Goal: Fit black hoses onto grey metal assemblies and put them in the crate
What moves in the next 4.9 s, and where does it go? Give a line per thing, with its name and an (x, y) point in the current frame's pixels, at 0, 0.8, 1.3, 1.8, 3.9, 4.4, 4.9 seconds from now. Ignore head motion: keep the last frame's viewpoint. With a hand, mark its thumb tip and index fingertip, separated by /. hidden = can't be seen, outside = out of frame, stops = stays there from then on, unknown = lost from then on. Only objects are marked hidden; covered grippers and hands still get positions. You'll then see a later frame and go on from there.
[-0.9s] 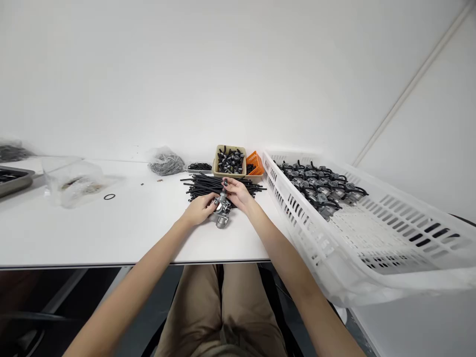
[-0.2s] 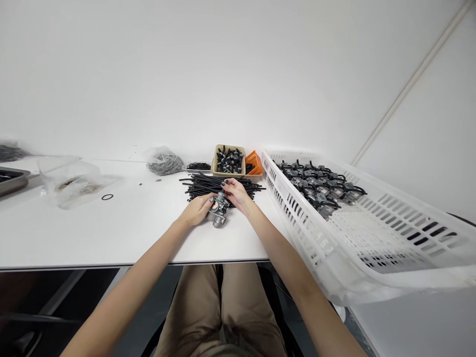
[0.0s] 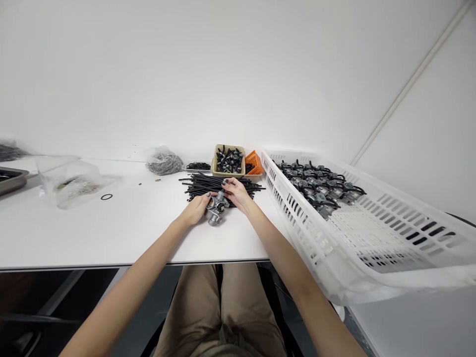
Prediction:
grey metal carburetor assembly: (218, 208) (209, 208) (213, 201) (211, 205) (192, 188) hidden hidden
left hand: (210, 193)/(219, 196) (201, 184)/(214, 187) (204, 185)/(219, 193) (206, 189)/(221, 195) (178, 182)/(180, 181) unknown
right hand: (222, 185)/(227, 182) (213, 197)/(211, 193) (214, 185)/(218, 183) (217, 184)/(219, 182) (226, 179)/(227, 185) (225, 181)/(226, 187) (211, 191)/(214, 193)

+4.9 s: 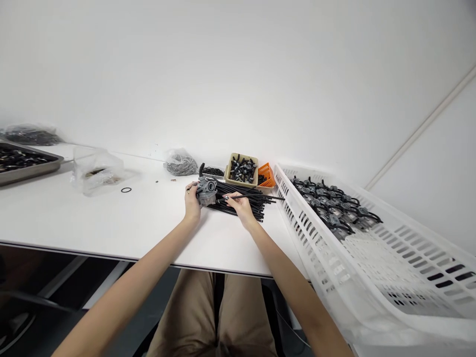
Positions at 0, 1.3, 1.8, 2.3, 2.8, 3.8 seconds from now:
thin black hose: (254, 197) (244, 204) (241, 203) (241, 203) (240, 181) (222, 188)
right hand: (226, 197)/(227, 199) (219, 200)/(224, 204) (217, 201)/(222, 204) (219, 201)/(222, 204) (226, 197)/(227, 198) (224, 201)/(221, 189)

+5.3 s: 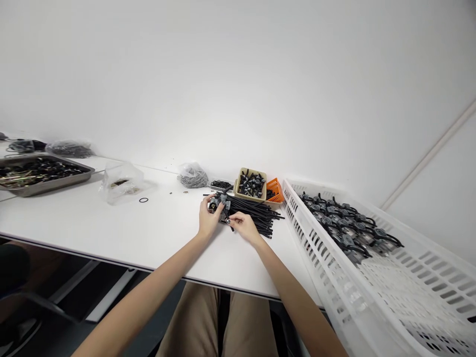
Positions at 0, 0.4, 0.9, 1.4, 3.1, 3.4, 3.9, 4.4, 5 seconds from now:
grey metal carburetor assembly: hidden (223, 209) (225, 212) (228, 215) outside (390, 240) (370, 246) (370, 248) (369, 253)
right hand: (228, 221)/(228, 220) (234, 213)/(235, 217) (232, 215)/(238, 215) (240, 208)/(237, 206) outside (394, 249)/(388, 231) (363, 246)/(362, 233) (363, 243)/(363, 233) (377, 229)/(376, 224)

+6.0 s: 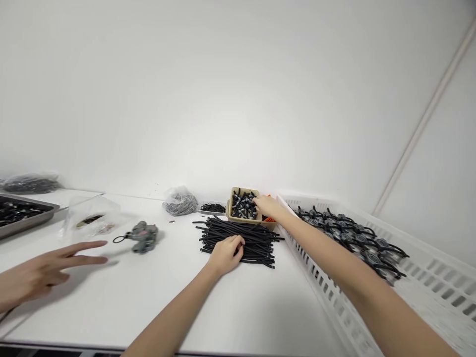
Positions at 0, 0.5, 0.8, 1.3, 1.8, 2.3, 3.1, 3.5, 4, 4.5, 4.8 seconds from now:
grey metal carburetor assembly: (144, 236) (144, 236) (144, 236) (189, 228) (188, 228) (242, 274) (252, 265) stops
metal cap with curved black tube: hidden (257, 201) (259, 209) (262, 226) (260, 229) (257, 231) (254, 237) stops
left hand: (241, 244)/(246, 244) (241, 249)/(248, 248) (237, 245)/(243, 244) (193, 237)/(196, 227) (189, 234)/(193, 231) (242, 256)/(243, 258) (248, 266)/(242, 249) (249, 266)/(243, 243) stops

